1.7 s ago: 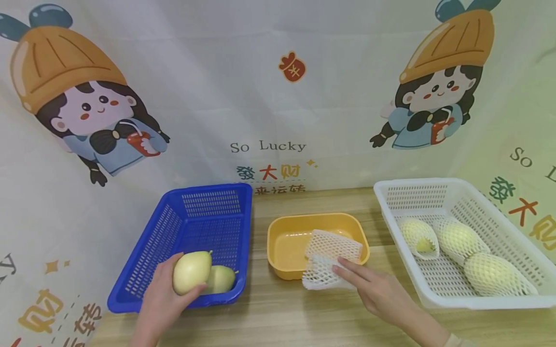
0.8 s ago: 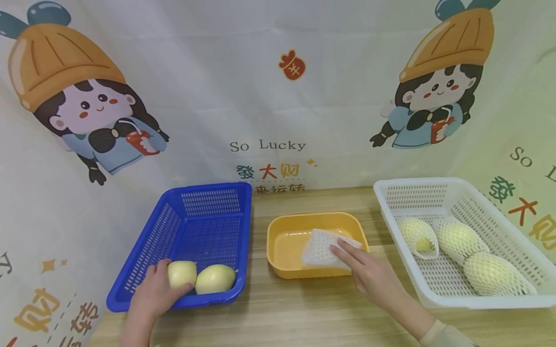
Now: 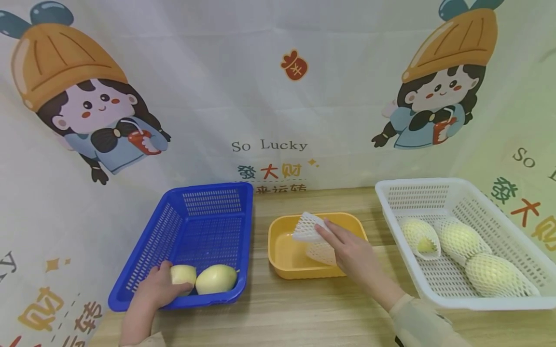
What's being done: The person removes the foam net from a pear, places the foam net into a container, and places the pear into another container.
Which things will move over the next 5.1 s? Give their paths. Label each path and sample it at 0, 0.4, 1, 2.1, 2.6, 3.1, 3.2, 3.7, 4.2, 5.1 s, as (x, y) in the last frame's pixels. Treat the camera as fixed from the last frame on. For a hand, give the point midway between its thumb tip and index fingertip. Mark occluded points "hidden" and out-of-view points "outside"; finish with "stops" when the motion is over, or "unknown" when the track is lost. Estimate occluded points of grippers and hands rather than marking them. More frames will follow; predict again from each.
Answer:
white foam net: (311, 228) (309, 228) (307, 230) (310, 246) (310, 247) (309, 246) (308, 246) (315, 248) stops
white foam net: (500, 278) (500, 278) (500, 278) (500, 278) (500, 278) (500, 278) (500, 278) (500, 278) (500, 278) (487, 279)
right hand: (319, 232) (315, 230) (311, 232) (299, 249) (300, 252) (303, 244) (304, 241) (324, 234) (391, 232) (450, 253)

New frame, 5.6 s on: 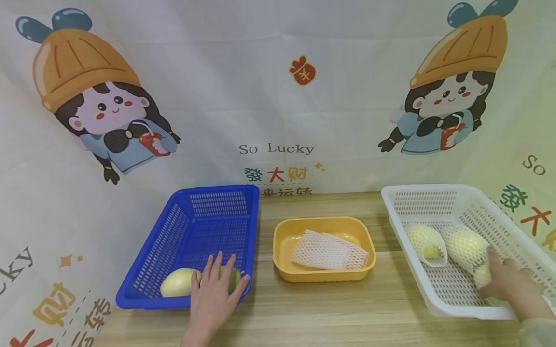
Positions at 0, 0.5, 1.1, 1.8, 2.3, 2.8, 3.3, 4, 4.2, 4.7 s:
pale yellow pear: (493, 279) (488, 267) (469, 234) (351, 276) (325, 306) (322, 317) stops
white foam net: (493, 280) (488, 267) (468, 234) (348, 275) (323, 306) (320, 317) (321, 318) stops
right hand: (462, 261) (464, 249) (445, 220) (335, 263) (309, 293) (306, 302) (306, 304) (317, 304) stops

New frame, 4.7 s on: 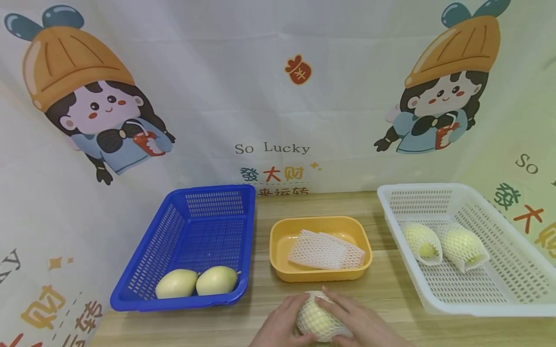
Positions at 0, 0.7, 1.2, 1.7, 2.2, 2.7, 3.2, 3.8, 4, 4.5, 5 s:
left hand: (306, 303) (309, 303) (310, 303) (311, 303) (313, 302) (308, 299) (297, 298) (306, 306) (307, 308) (314, 309) (315, 311)
right hand: (313, 308) (317, 309) (315, 311) (321, 310) (316, 306) (315, 308) (322, 311) (316, 315) (316, 315) (319, 313) (325, 311)

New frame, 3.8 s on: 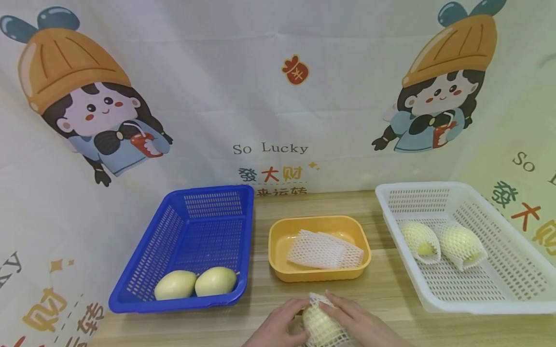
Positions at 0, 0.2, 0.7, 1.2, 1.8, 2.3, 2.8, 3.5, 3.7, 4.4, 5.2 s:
pale yellow pear: (322, 324) (321, 324) (320, 323) (319, 324) (312, 323) (300, 319) (278, 292) (233, 259) (229, 257) (225, 255) (227, 251)
white foam net: (327, 322) (326, 322) (328, 321) (329, 323) (328, 323) (335, 321) (335, 305) (341, 268) (343, 260) (337, 240) (329, 239)
left hand: (305, 306) (306, 308) (313, 309) (314, 311) (309, 309) (298, 305) (274, 282) (232, 249) (227, 248) (223, 245) (226, 242)
right hand: (315, 315) (315, 315) (318, 312) (324, 311) (324, 308) (332, 301) (335, 288) (343, 262) (346, 252) (341, 232) (330, 234)

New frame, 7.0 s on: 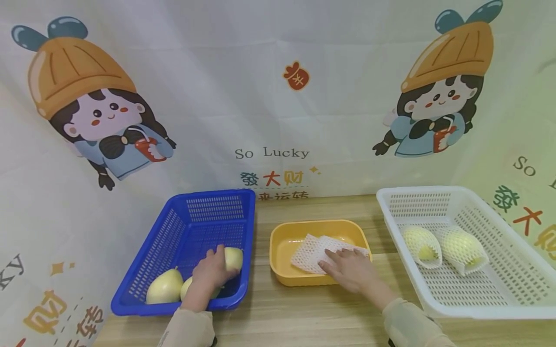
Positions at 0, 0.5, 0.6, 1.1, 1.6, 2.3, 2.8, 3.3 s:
pale yellow pear: (230, 259) (225, 257) (221, 257) (195, 263) stops
left hand: (227, 254) (226, 248) (226, 247) (230, 248) (238, 260) (241, 265) stops
right hand: (314, 251) (314, 255) (314, 255) (325, 244) (356, 228) (384, 198) (396, 194) (398, 209)

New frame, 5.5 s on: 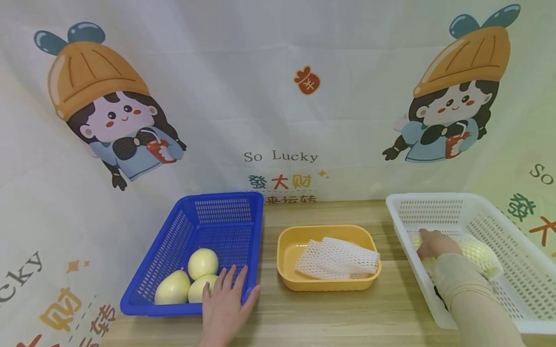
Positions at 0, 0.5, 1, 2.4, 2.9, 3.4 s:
pear in white foam net: hidden hidden hidden (345, 274) (330, 311) (327, 324)

